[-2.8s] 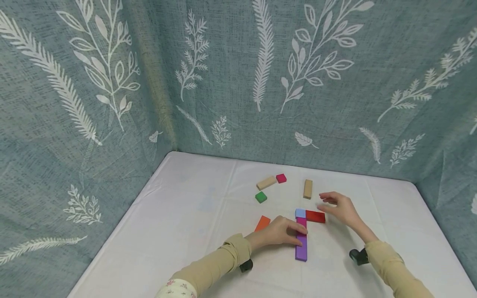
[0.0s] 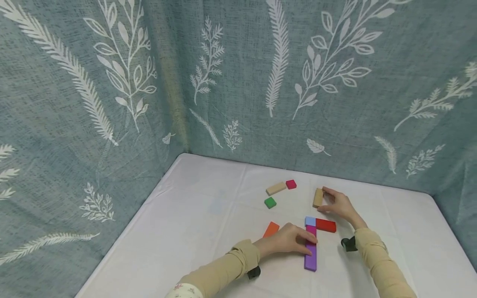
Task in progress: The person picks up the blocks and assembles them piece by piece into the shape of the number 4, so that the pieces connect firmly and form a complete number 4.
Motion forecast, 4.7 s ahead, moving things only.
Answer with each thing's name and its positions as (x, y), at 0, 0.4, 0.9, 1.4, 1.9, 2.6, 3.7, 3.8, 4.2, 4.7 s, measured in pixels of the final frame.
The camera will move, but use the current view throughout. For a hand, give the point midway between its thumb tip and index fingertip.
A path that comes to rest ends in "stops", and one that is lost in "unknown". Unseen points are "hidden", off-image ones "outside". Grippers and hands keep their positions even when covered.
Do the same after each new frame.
plain wooden rectangular block: (318, 197) (319, 194) (319, 188) (316, 184) (316, 186) (311, 201) (311, 205) stops
right hand: (308, 196) (309, 193) (309, 187) (307, 183) (307, 186) (302, 200) (301, 203) stops

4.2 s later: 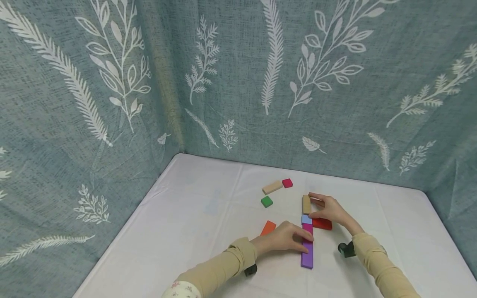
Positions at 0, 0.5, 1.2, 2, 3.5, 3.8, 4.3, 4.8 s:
right hand: (296, 202) (297, 203) (297, 203) (299, 199) (304, 208) (301, 215) (300, 220) (298, 222)

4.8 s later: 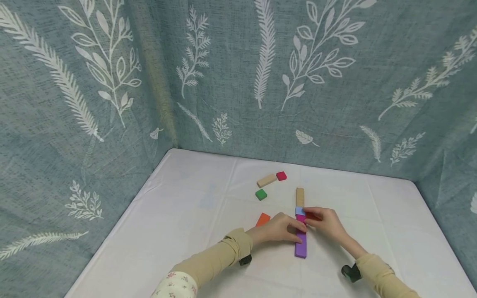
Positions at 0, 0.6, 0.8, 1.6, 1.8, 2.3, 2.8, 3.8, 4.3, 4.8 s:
left hand: (294, 233) (294, 233) (294, 234) (298, 224) (295, 219) (274, 203) (261, 200) (254, 222) (254, 219) (252, 215)

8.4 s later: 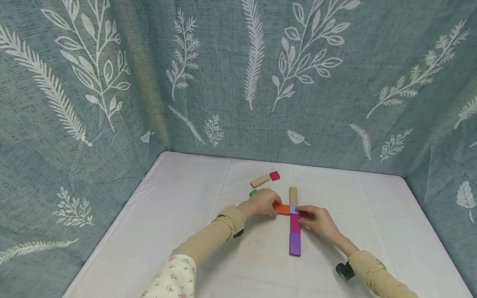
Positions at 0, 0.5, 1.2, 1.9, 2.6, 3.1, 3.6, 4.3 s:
left hand: (268, 206) (268, 207) (266, 193) (252, 179) (247, 192) (246, 193) (247, 194) (248, 196)

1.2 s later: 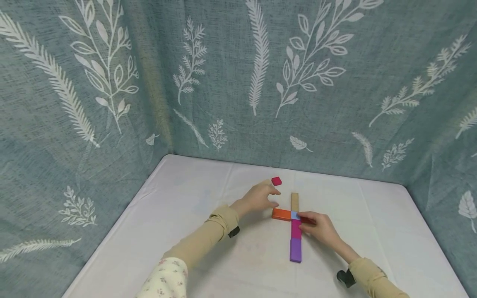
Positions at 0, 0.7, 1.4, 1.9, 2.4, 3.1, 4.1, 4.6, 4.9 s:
green square block: (256, 198) (256, 198) (256, 198) (256, 200) (257, 200) (257, 202) (264, 198) (266, 206) (266, 208)
left hand: (268, 198) (254, 184) (249, 196) (248, 197) (249, 198) (250, 200) (256, 197) (258, 204) (259, 207)

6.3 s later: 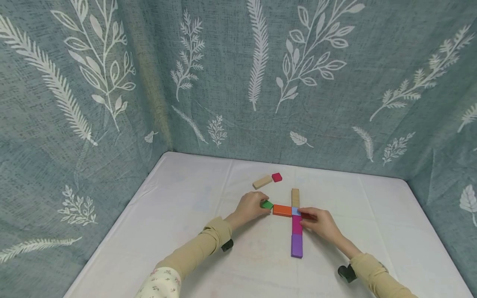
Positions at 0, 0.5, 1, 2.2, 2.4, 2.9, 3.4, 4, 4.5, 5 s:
plain wooden rectangular block: (262, 181) (262, 181) hidden (263, 181) (263, 182) (262, 182) (262, 182) (267, 173) (276, 176) (278, 190)
left hand: (260, 203) (260, 192) (257, 172) (250, 181) (250, 182) (249, 183) (250, 182) (255, 174) (264, 177) (265, 189)

